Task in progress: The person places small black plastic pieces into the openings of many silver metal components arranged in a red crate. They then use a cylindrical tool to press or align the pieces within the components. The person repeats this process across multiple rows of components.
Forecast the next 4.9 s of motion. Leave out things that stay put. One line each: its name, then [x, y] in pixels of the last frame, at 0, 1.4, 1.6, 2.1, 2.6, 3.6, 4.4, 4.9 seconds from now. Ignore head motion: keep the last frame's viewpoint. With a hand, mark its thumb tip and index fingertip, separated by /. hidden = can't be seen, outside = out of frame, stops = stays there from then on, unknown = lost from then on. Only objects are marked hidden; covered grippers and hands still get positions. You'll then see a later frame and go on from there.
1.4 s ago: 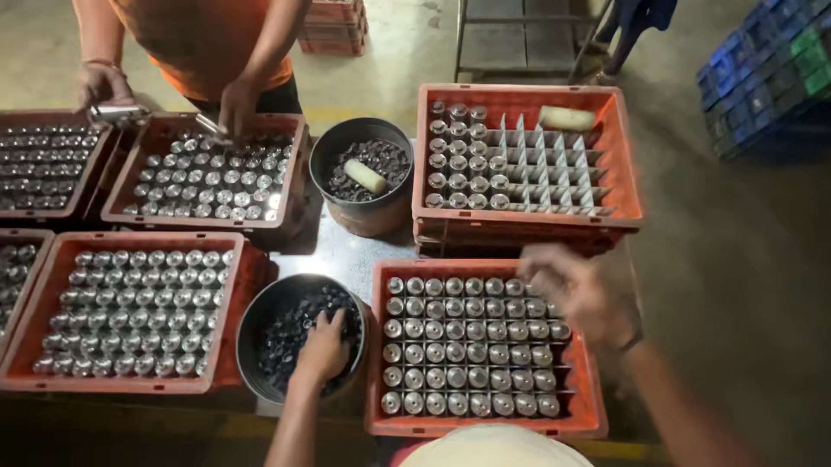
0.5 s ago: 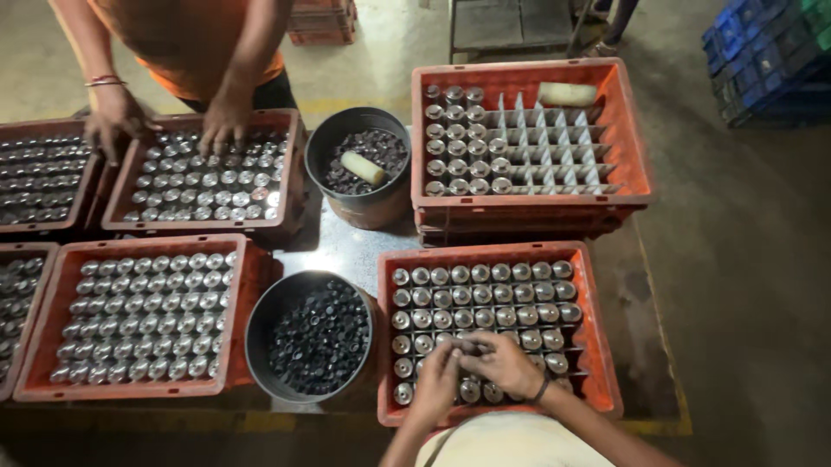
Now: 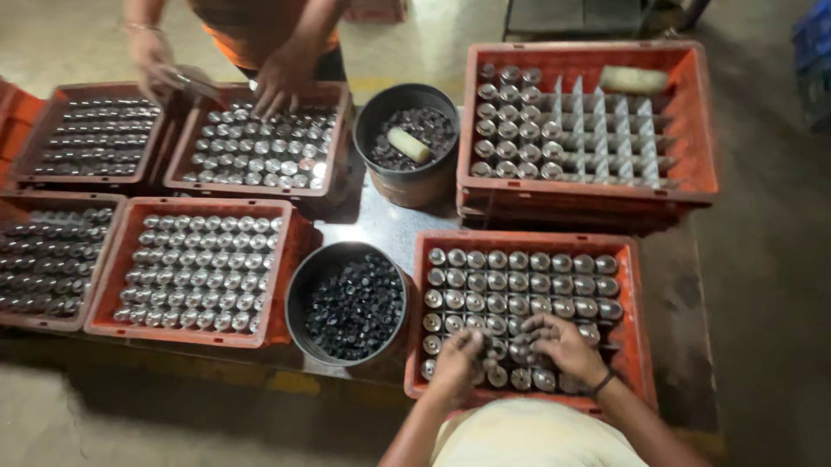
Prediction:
handful of black plastic caps: [475, 345] hidden hidden hidden [372, 312] hidden hidden hidden
left hand: [483, 335]/[490, 333] [503, 365]/[489, 356] [503, 365]/[488, 358] [445, 332]/[438, 335] [380, 305]/[375, 307] [288, 228]/[225, 190] [246, 255]/[190, 233] [220, 231]/[167, 210]
right hand: [527, 342]/[518, 324] [521, 362]/[526, 353] [516, 364]/[526, 351] [528, 365]/[513, 360] [512, 360]/[516, 353] [456, 317]/[443, 311] [446, 337]/[451, 318] [457, 353]/[466, 343]

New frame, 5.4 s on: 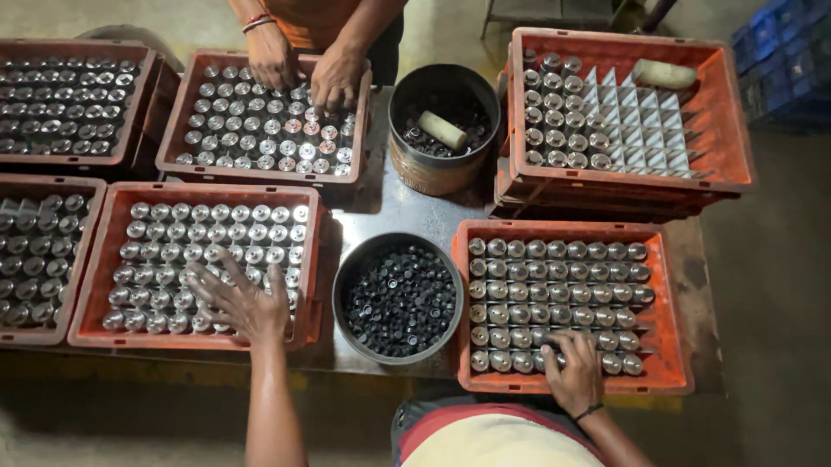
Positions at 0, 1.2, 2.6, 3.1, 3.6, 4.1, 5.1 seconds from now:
handful of black plastic caps: hidden hidden [439, 284] [578, 343] [546, 337] [516, 311] hidden
left hand: [275, 259]/[215, 246] [456, 287]/[436, 273] [445, 280]/[440, 276] [588, 344]/[589, 333] [550, 316]/[549, 315] [531, 305]/[526, 302] [515, 271]/[511, 270]
right hand: [546, 349]/[550, 337] [649, 314]/[652, 294] [589, 302]/[589, 291] [578, 318]/[557, 328] [581, 337]/[563, 332] [579, 324]/[566, 309] [544, 281]/[546, 273]

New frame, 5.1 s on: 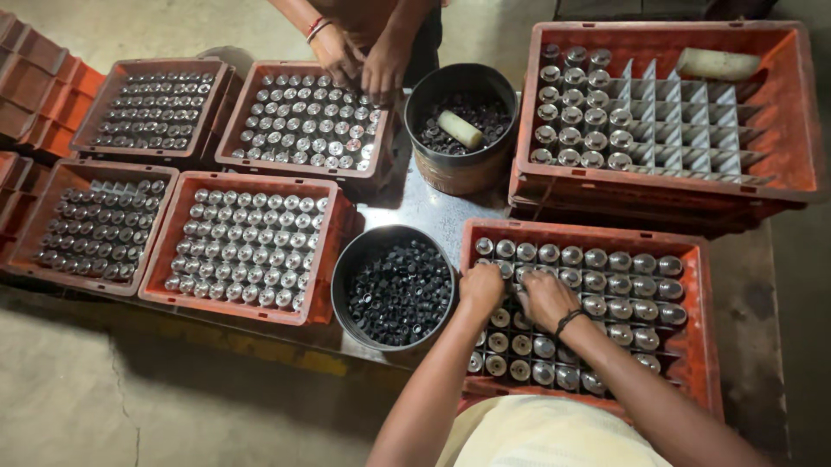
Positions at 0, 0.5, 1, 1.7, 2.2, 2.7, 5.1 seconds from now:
left hand: [498, 277]/[495, 275] [500, 292]/[499, 281] [497, 370]/[482, 366] [487, 351]/[487, 353] [488, 357]/[494, 344] [488, 354]/[492, 334] [503, 345]/[496, 339]
right hand: [515, 288]/[519, 280] [537, 297]/[529, 284] [530, 361]/[537, 359] [510, 376]/[511, 365] [522, 370]/[520, 351] [558, 371]/[558, 359] unknown

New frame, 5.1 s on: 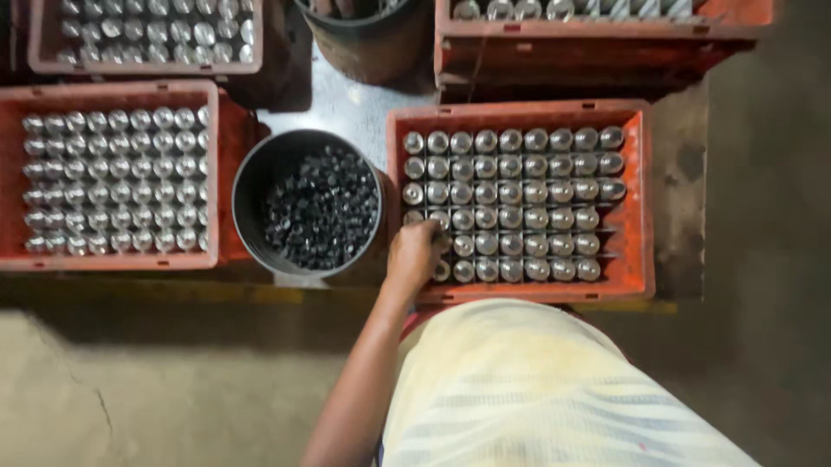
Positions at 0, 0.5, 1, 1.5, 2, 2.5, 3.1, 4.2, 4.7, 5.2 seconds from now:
handful of black plastic caps: hidden hidden hidden hidden hidden [471, 285] [441, 281] [391, 292] stops
left hand: [448, 240]/[440, 236] [445, 241]/[437, 238] [431, 239]/[420, 236] [364, 217]/[340, 191] [341, 190]/[343, 208] [467, 263]/[486, 278] [444, 245]/[459, 270] [384, 262]/[394, 275] [376, 260]/[385, 267] [383, 255]/[394, 258]

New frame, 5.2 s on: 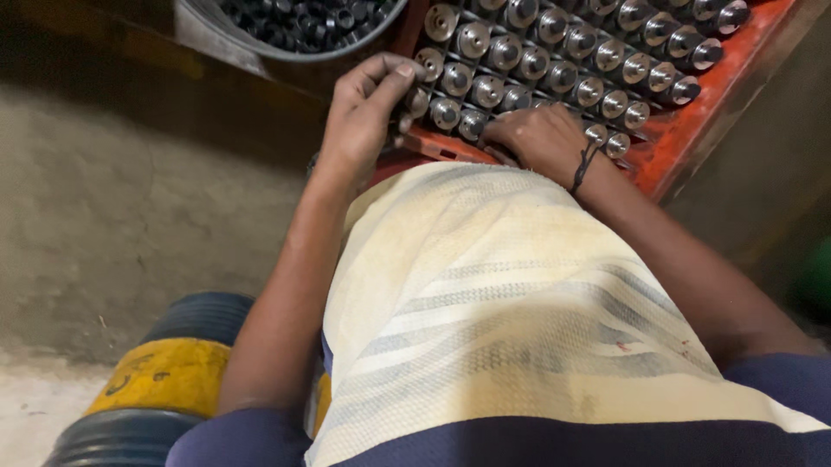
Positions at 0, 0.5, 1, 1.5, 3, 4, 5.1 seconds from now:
small bunch of black plastic caps: hidden [508, 102] [491, 58] hidden hidden hidden hidden
left hand: [409, 69]/[421, 80] [419, 85]/[432, 85] [419, 94]/[429, 88] [419, 95]/[427, 88] [422, 98]/[429, 95] [416, 103]/[428, 90] [419, 96]/[427, 103]
right hand: [493, 151]/[490, 140] [515, 87]/[511, 84] [481, 68]/[484, 43] [449, 55]/[460, 58] [417, 48]/[420, 38] outside [445, 17]/[423, 10]

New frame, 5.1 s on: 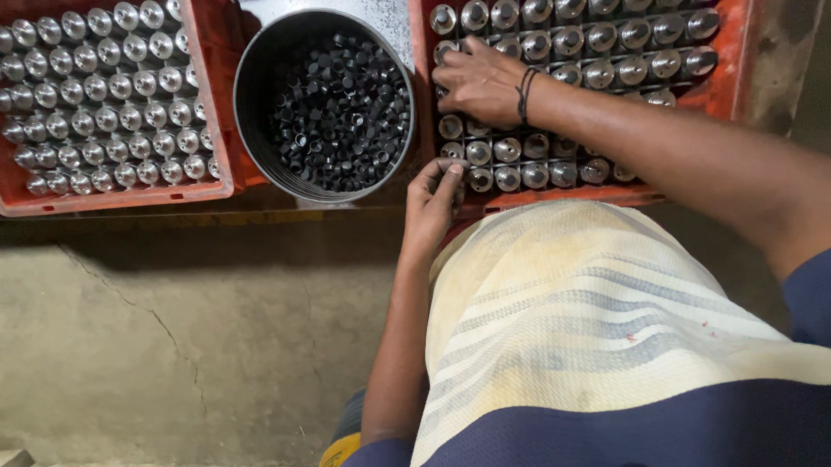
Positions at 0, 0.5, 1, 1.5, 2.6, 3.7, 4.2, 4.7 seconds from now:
small bunch of black plastic caps: hidden hidden hidden hidden [522, 172] hidden [496, 180] hidden
left hand: [457, 168]/[466, 169] [453, 167]/[462, 172] [456, 166]/[465, 172] [456, 166]/[467, 173] [487, 191]/[489, 180] [476, 183]/[485, 179] [468, 189]/[466, 179] [433, 207]/[439, 193]
right hand: [457, 105]/[441, 108] [456, 99]/[436, 101] [443, 86]/[447, 69] [469, 99]/[448, 86] [515, 183]/[504, 169] [502, 158]/[506, 144] [489, 191]/[480, 176] [453, 167]/[453, 151]

